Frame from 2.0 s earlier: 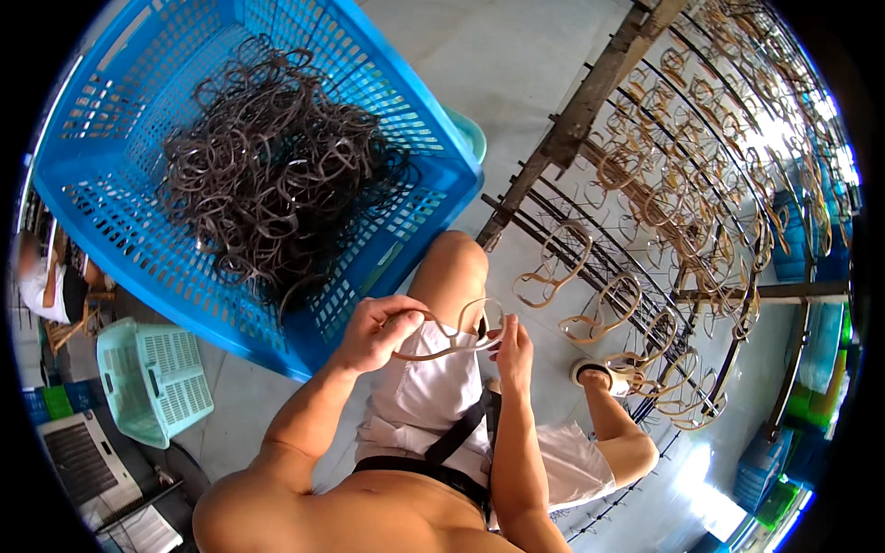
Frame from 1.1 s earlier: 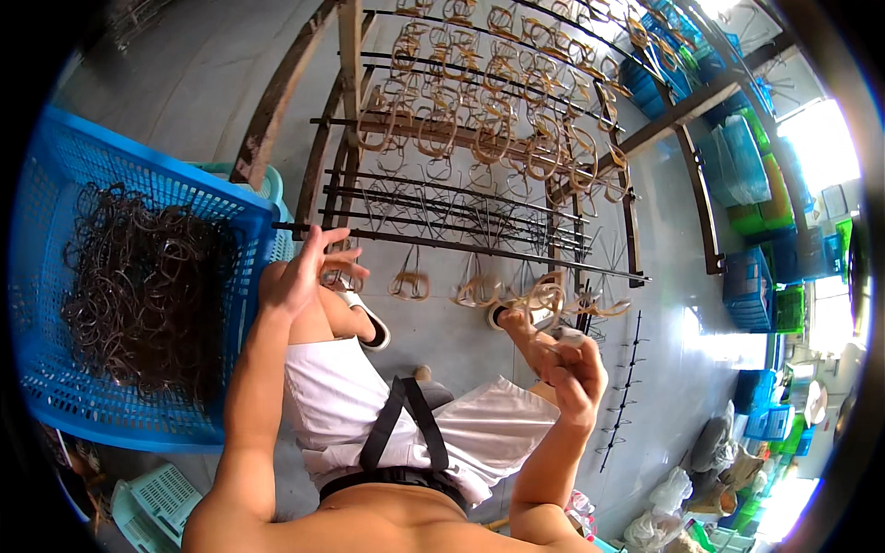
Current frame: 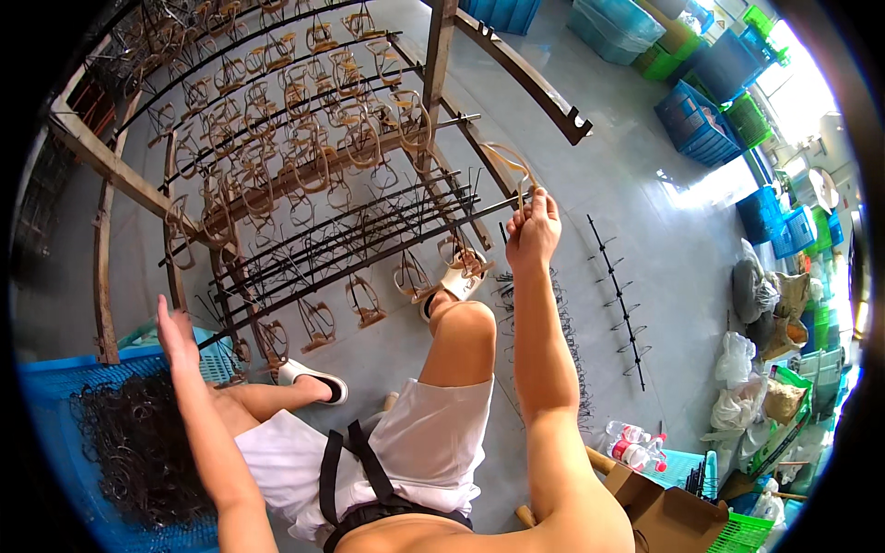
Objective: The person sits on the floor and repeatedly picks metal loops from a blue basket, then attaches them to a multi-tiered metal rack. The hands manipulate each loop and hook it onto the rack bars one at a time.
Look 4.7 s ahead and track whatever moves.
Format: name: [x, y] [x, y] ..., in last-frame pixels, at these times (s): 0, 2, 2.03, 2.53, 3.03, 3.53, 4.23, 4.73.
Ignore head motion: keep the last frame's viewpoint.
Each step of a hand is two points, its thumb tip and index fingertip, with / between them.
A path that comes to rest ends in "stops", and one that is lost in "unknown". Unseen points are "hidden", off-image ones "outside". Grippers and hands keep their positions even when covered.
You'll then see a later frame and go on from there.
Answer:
brown eyeglass frame: [512, 187] [484, 207] stops
left hand: [163, 297]/[173, 300] [187, 325]/[198, 318] [188, 325]/[198, 317] [190, 323]/[202, 316] [193, 320]/[203, 312] [195, 318]/[205, 310] [199, 424]/[185, 425] [189, 423]/[187, 419]
right hand: [546, 194]/[534, 193] [515, 218]/[508, 211] [515, 219]/[507, 211] [507, 219]/[503, 208] [501, 220]/[499, 206] [508, 216]/[506, 204] [371, 348]/[372, 331] [206, 413]/[183, 394]

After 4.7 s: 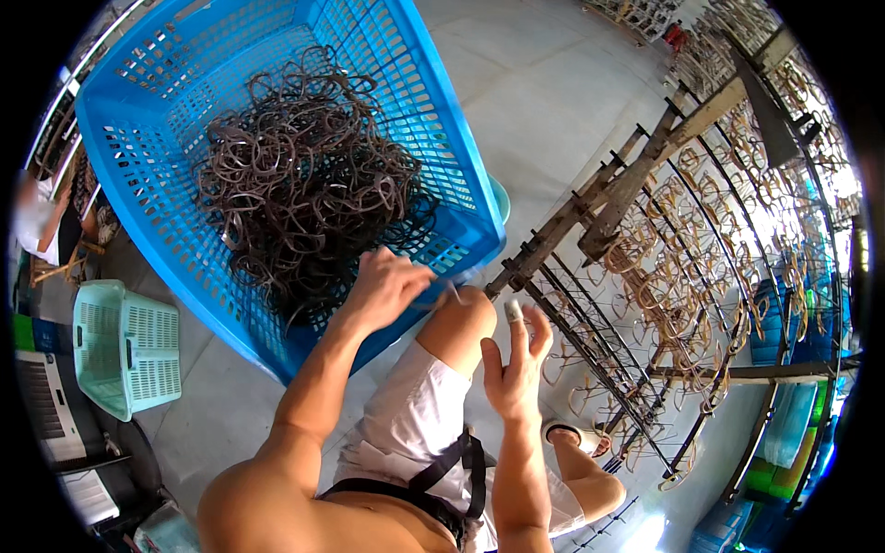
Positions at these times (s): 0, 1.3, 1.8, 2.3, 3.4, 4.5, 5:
brown eyeglass frame: [431, 292] [666, 440] stops
brown eyeglass frame: hidden [360, 220] [432, 270] [454, 308] [567, 408] [644, 417] [645, 416]
brown eyeglass frame: hidden hidden hidden hidden [549, 417] [585, 428] [588, 424]
left hand: [421, 283]/[423, 277] [350, 197]/[344, 197] [423, 261]/[426, 241] [449, 285]/[456, 261] [567, 390]/[566, 378] [576, 438]/[595, 412] [574, 441]/[598, 412]
right hand: [492, 343]/[509, 312] [660, 460]/[664, 451] [656, 458]/[663, 449] [654, 459]/[661, 449] [652, 451]/[659, 443] [639, 435]/[638, 429] [642, 437]/[644, 426]

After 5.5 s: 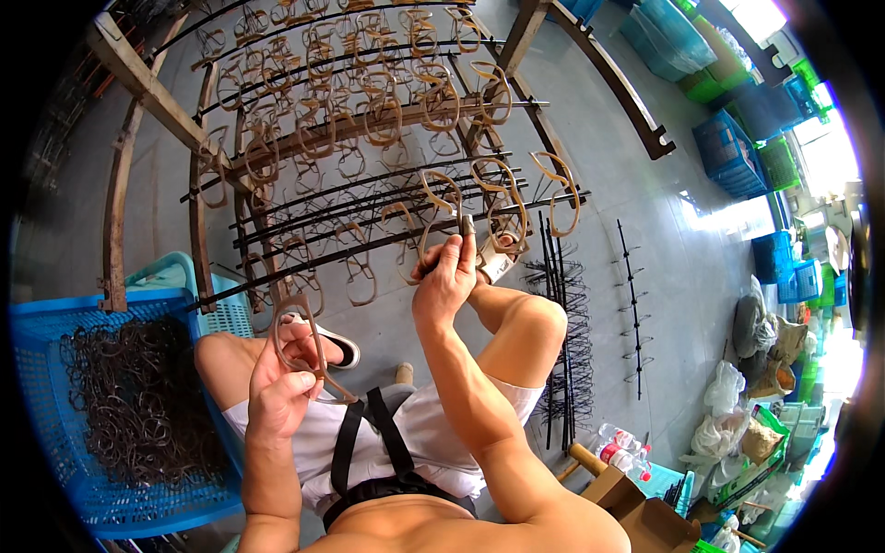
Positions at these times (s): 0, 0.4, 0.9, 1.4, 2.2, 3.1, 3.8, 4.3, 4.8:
brown eyeglass frame: [306, 348] [305, 352] [313, 345] [311, 347] [320, 347] [430, 294] [432, 295] [428, 294] [424, 292]
left hand: [307, 379]/[306, 329] [309, 380]/[309, 334] [317, 372]/[311, 334] [310, 372]/[302, 336] [320, 373]/[317, 340] [423, 286]/[413, 228] [425, 286]/[413, 227] [425, 275]/[416, 233] [413, 244]/[419, 250]
right hand: [456, 238]/[451, 225] [444, 240]/[440, 229] [441, 240]/[448, 218] [457, 246]/[459, 232] [452, 241]/[442, 241] [445, 246]/[440, 240] [442, 248]/[438, 245] [439, 247]/[440, 248] [440, 251]/[441, 253]

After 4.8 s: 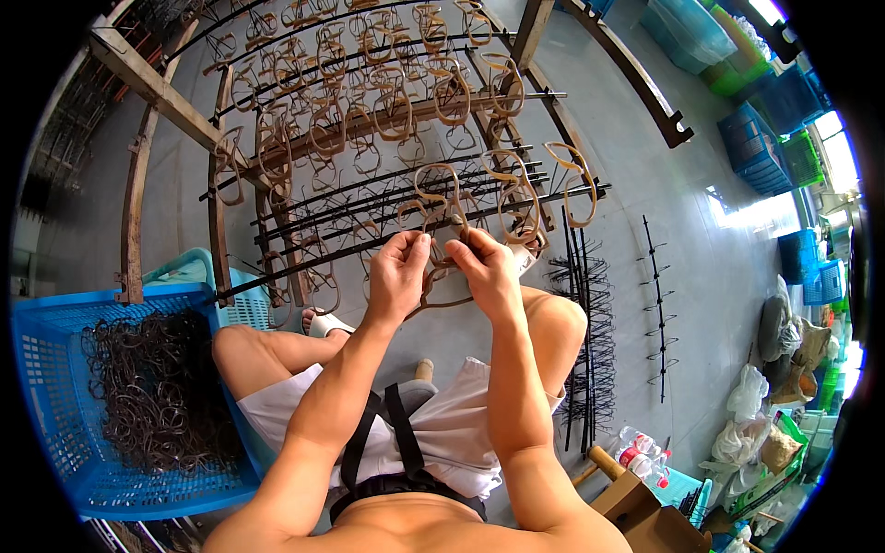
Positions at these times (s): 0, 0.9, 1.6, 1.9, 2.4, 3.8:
brown eyeglass frame: [437, 288] [419, 302] [396, 217] [389, 225] [387, 221] [395, 227]
left hand: [426, 239]/[433, 245] [389, 260]/[408, 273] [176, 361]/[169, 357] [216, 387]/[200, 386] [201, 377]/[202, 372] [218, 398]/[210, 389]
right hand: [452, 245]/[454, 247] [483, 255]/[482, 249] [415, 236]/[409, 236] [416, 246]/[403, 251] [409, 244]/[401, 236] [420, 236]/[412, 231]

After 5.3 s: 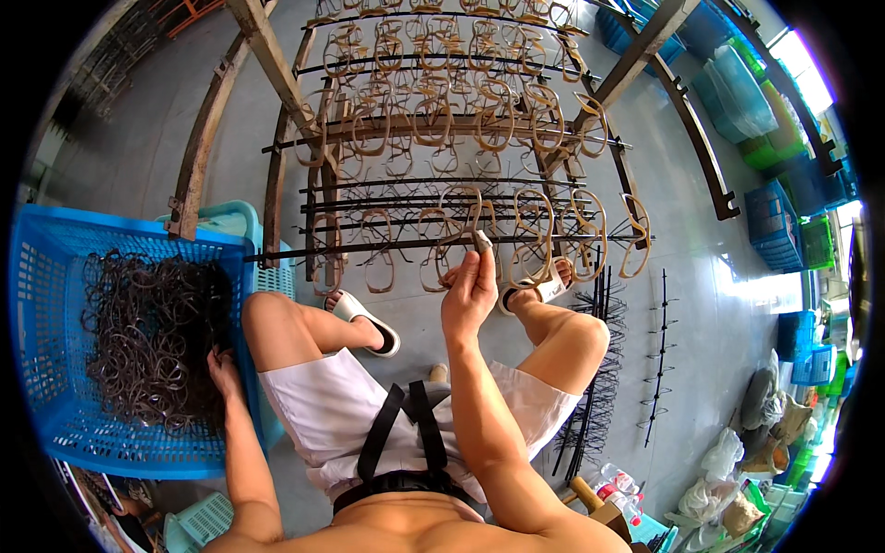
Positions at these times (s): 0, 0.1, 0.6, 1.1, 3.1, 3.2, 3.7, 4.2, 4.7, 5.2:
brown eyeglass frame: hidden hidden hidden [213, 328] [404, 238] [406, 237] [395, 234] [402, 235] [392, 232] [389, 237]
left hand: [224, 355]/[215, 344] [225, 354]/[217, 343] [225, 353]/[217, 341] [209, 353]/[210, 349] [226, 343]/[219, 339] [227, 343]/[218, 336] [226, 342]/[220, 331] [235, 346]/[232, 329] stops
right hand: [471, 252]/[472, 239] [475, 249]/[470, 240] [470, 247]/[471, 232] [475, 260]/[491, 244] [430, 246]/[423, 243] [430, 246]/[423, 244] [417, 245]/[413, 241] [423, 249]/[416, 242] [410, 247]/[400, 241] [401, 248]/[394, 253]

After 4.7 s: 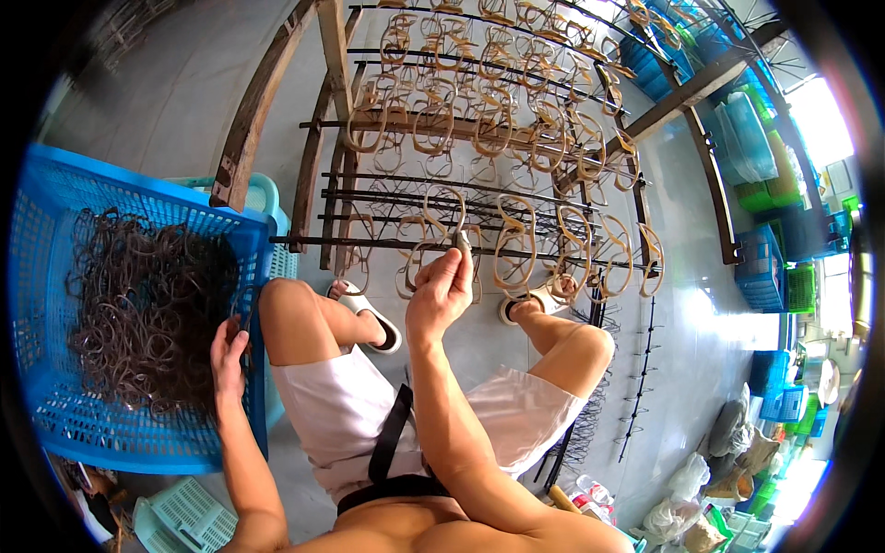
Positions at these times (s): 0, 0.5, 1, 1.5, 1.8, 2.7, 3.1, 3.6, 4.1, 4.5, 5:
brown eyeglass frame: [235, 321] [236, 317] [228, 310] [247, 303] [260, 306] [393, 227] [389, 229] [374, 237] [382, 231] [366, 234] [372, 235]
left hand: [243, 333]/[238, 316] [246, 329]/[242, 313] [234, 327]/[236, 317] [251, 331]/[257, 317] [266, 336]/[270, 320] [227, 324]/[215, 317] [222, 321]/[213, 323] [225, 325]/[219, 317] [226, 327]/[217, 319] [295, 253]/[305, 251] [348, 203]/[356, 220]
right hand: [455, 253]/[444, 245] [443, 252]/[434, 255] [459, 252]/[454, 243] [437, 253]/[450, 235] [448, 257]/[465, 238] [401, 242]/[409, 233] [400, 241]/[403, 228] [382, 257]/[384, 243] [382, 255]/[384, 242] [369, 260]/[379, 239] [379, 257]/[391, 236]

